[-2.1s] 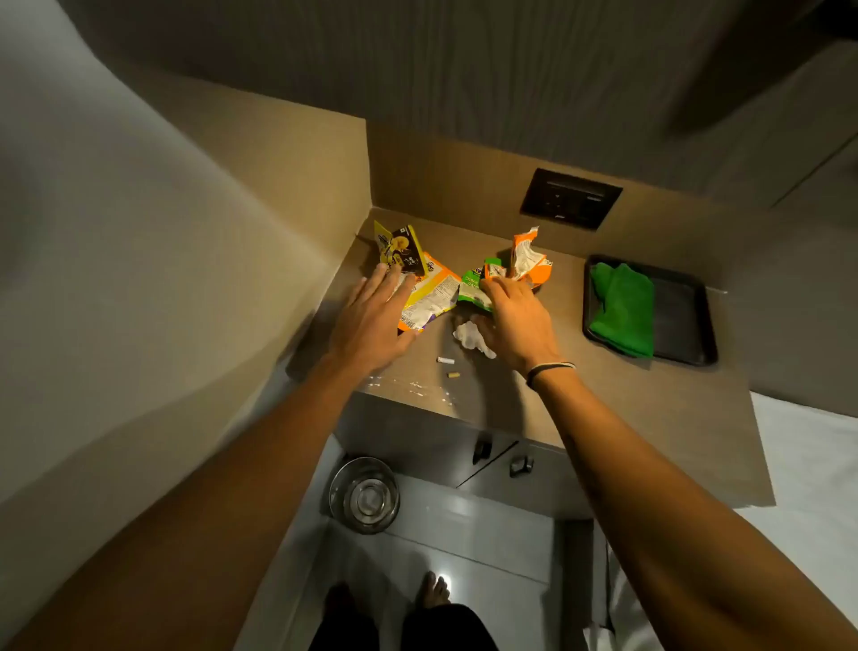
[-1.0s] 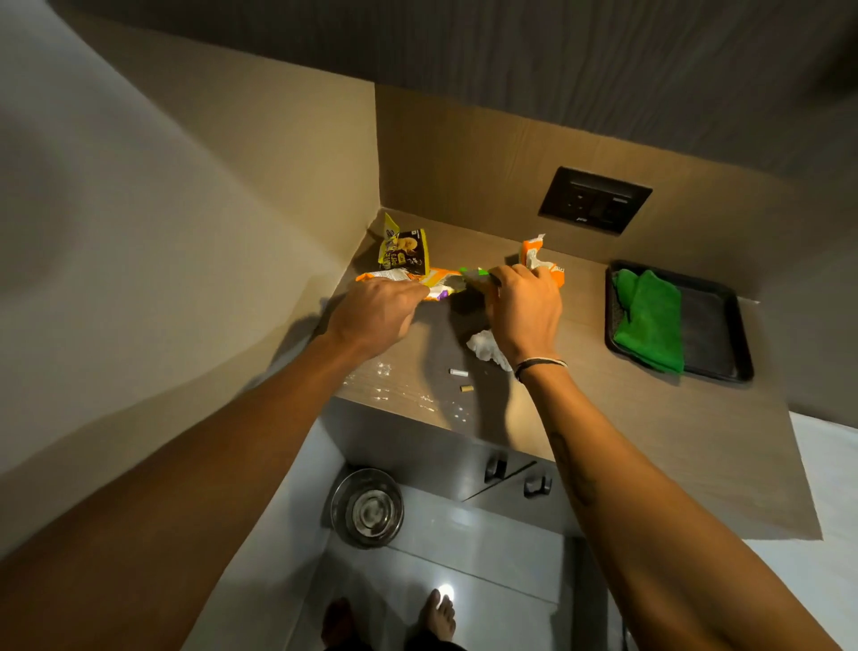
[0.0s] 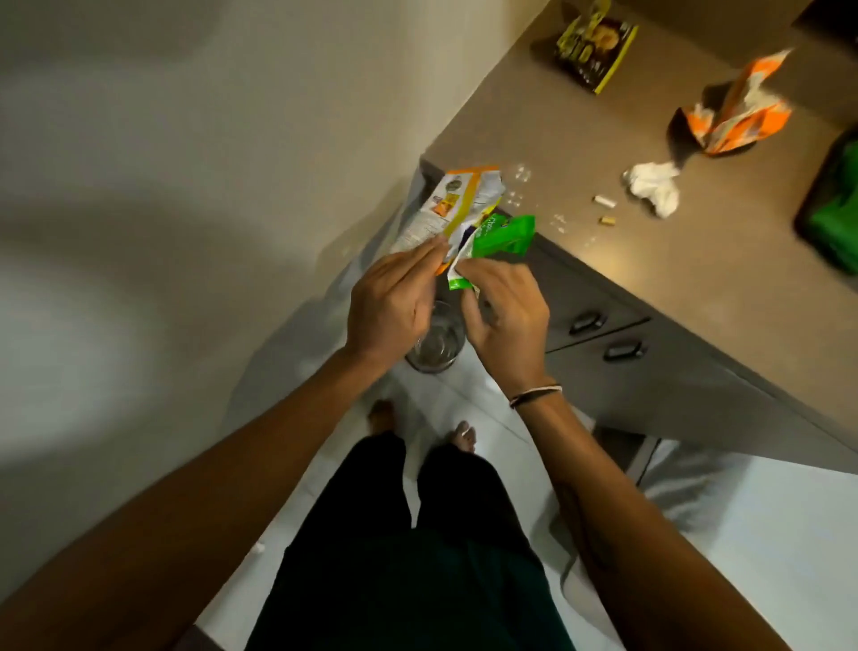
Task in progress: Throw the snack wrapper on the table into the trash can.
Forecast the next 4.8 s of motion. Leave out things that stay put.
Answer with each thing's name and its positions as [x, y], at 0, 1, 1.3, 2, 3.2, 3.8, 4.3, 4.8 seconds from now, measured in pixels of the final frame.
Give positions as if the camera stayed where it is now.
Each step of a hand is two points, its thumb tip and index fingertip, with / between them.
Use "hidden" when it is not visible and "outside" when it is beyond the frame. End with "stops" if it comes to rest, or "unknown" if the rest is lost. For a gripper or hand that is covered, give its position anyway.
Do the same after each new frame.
orange, white and yellow flat snack wrapper: [453, 212] [421, 323] [424, 330] hidden [451, 281] hidden hidden hidden
green snack wrapper: [493, 243] [439, 337] hidden hidden hidden hidden hidden hidden
black and yellow snack wrapper: [595, 47] [595, 47] [595, 47] [595, 47] [505, 140] [421, 327] [416, 326] hidden
crumpled orange and white snack wrapper: [740, 111] [740, 111] [740, 111] [740, 111] [575, 128] [441, 330] [434, 336] [438, 338]
left hand: [421, 270]/[435, 246] [423, 348]/[427, 331] [409, 359]/[416, 331] [508, 212]/[506, 153] [467, 124]/[476, 113] [415, 334]/[415, 327] [421, 354]/[421, 328] [470, 307]/[463, 265]
right hand: [472, 286]/[462, 272] [431, 352]/[430, 342] [442, 358]/[445, 337] [548, 197]/[571, 159] [537, 192]/[559, 150] [433, 347]/[440, 322] [436, 353]/[438, 322] [491, 282]/[507, 248]

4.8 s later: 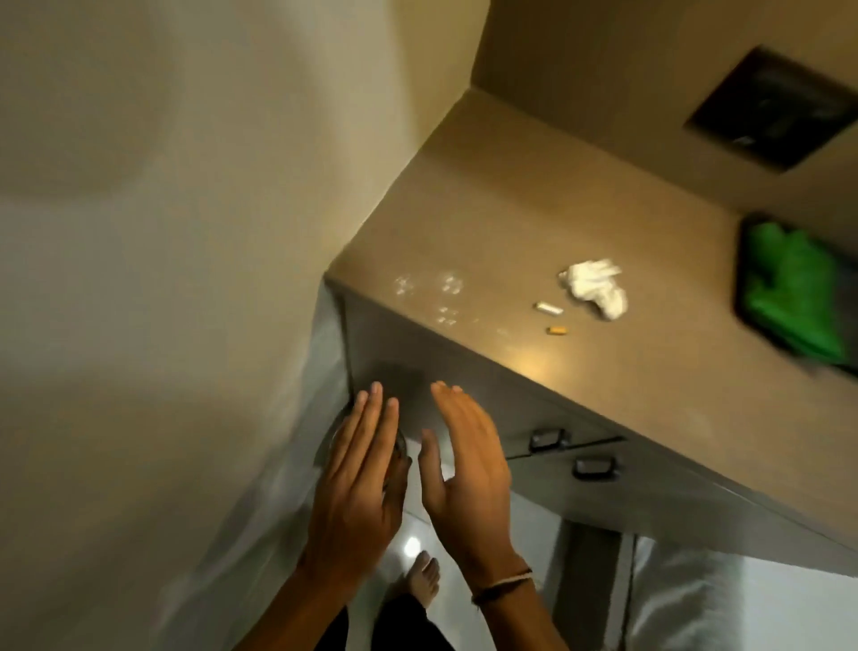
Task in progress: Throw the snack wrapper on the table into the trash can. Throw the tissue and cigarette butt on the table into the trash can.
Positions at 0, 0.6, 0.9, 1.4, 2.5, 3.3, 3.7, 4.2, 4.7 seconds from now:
crumpled white tissue: [595, 286] [602, 284] [602, 258] [339, 471] [362, 458] hidden hidden hidden hidden
white cigarette butt: [548, 309] [548, 309] [548, 309] [548, 309] hidden hidden [555, 309] [476, 335] [358, 466]
orange cigarette butt: [556, 330] [556, 330] [556, 330] [556, 330] hidden hidden [572, 326] [516, 354] hidden
left hand: [412, 458]/[395, 403] [596, 278]/[609, 256] [589, 243]/[598, 223] [318, 477]/[318, 461] [352, 489]/[346, 459] [552, 308]/[571, 297] [554, 311]/[558, 301] [455, 344]/[456, 337] [354, 465]/[356, 463]
right hand: [435, 427]/[449, 382] [613, 298]/[614, 283] [618, 274]/[621, 270] [384, 477]/[387, 469] [391, 478]/[394, 455] [572, 334]/[562, 311] [578, 332]/[578, 317] [510, 369]/[509, 354] [379, 471]/[380, 474]

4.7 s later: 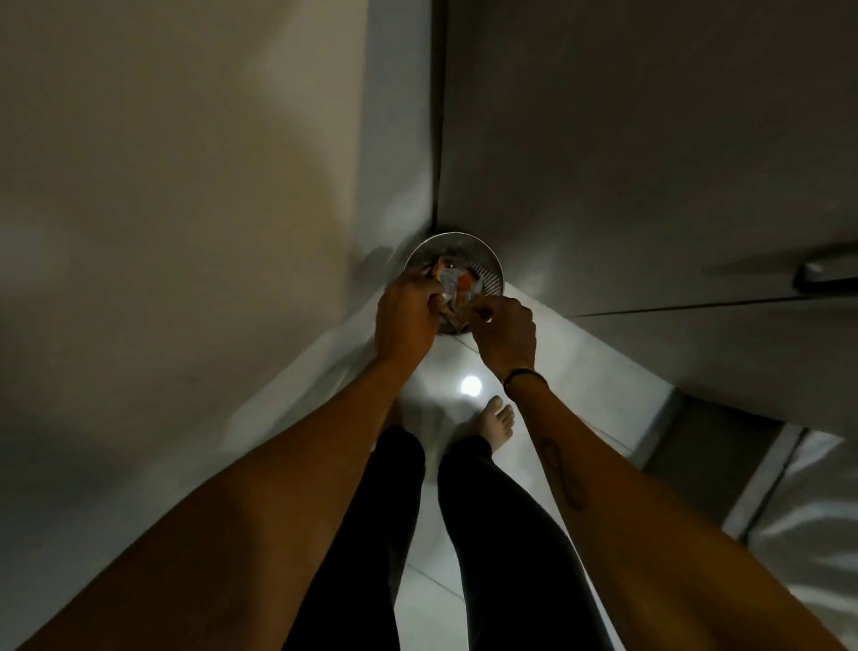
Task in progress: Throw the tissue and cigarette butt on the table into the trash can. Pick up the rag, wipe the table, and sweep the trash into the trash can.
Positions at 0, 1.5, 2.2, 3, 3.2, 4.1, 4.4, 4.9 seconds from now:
green rag: hidden hidden hidden hidden [537, 306] [478, 312] [500, 356] outside
round metal mesh trash can: [453, 282] [453, 282] [453, 282] [453, 282] [453, 282] [454, 287] [455, 321] [531, 274]

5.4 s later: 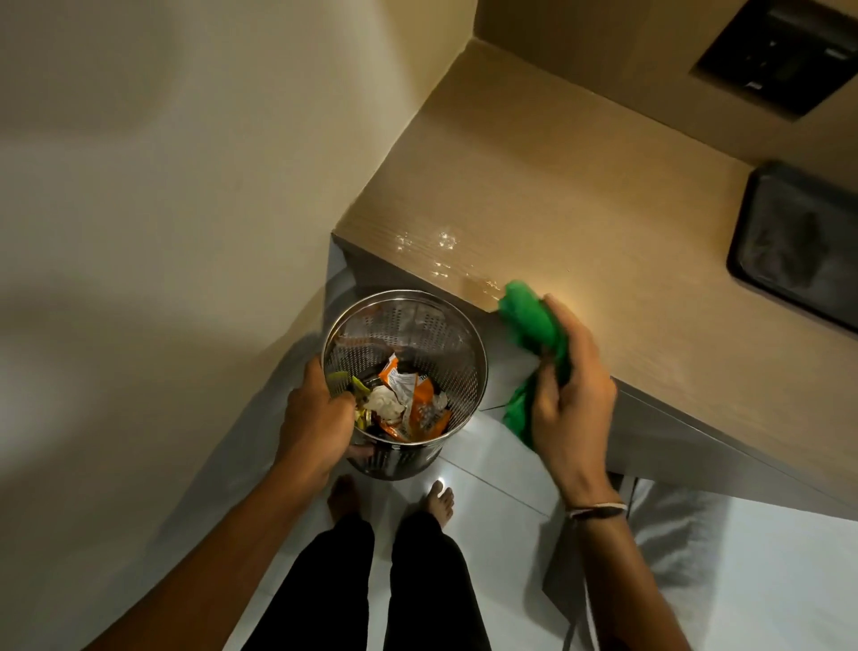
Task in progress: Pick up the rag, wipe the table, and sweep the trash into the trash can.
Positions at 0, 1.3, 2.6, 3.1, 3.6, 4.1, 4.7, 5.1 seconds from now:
green rag: [536, 349] [390, 354] [372, 344] [669, 300] [576, 279] [377, 345] [529, 217] [406, 202]
round metal mesh trash can: [405, 373] [391, 366] [365, 358] [413, 377] [419, 375] [388, 365] [371, 353] [371, 354]
left hand: [342, 401]/[337, 350] [325, 371]/[334, 324] [316, 364]/[320, 334] [359, 390]/[375, 356] [360, 383]/[371, 354] [329, 379]/[343, 343] [305, 374]/[322, 331] [299, 378]/[320, 330]
right hand: [547, 363]/[555, 302] [422, 346]/[386, 304] [368, 331]/[347, 307] [681, 298]/[692, 262] [549, 283]/[579, 250] [402, 354]/[374, 319] [494, 220]/[522, 189] [371, 229]/[380, 181]

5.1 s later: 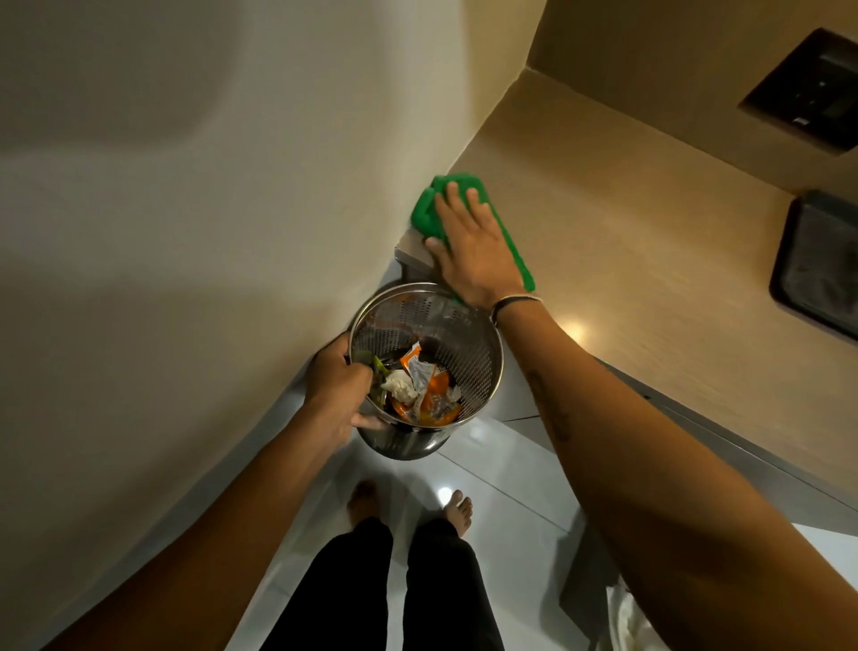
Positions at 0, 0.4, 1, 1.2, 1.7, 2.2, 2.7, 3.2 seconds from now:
green rag: [466, 221] [388, 367] [460, 441] [438, 429] [433, 412] [428, 408] [557, 340] [856, 230]
round metal mesh trash can: [425, 362] [421, 366] [405, 429] [413, 428] [416, 412] [429, 418] stops
left hand: [362, 383]/[381, 338] [367, 391]/[376, 352] [385, 437]/[377, 425] [391, 436]/[386, 425] [399, 422]/[392, 408] [409, 422]/[392, 393] [506, 353]/[490, 287] [657, 274]/[649, 209]
right hand: [433, 245]/[442, 200] [426, 380]/[388, 341] [461, 432]/[459, 415] [439, 427]/[440, 412] [437, 413]/[435, 402] [430, 435]/[436, 398] [581, 382]/[591, 306] outside

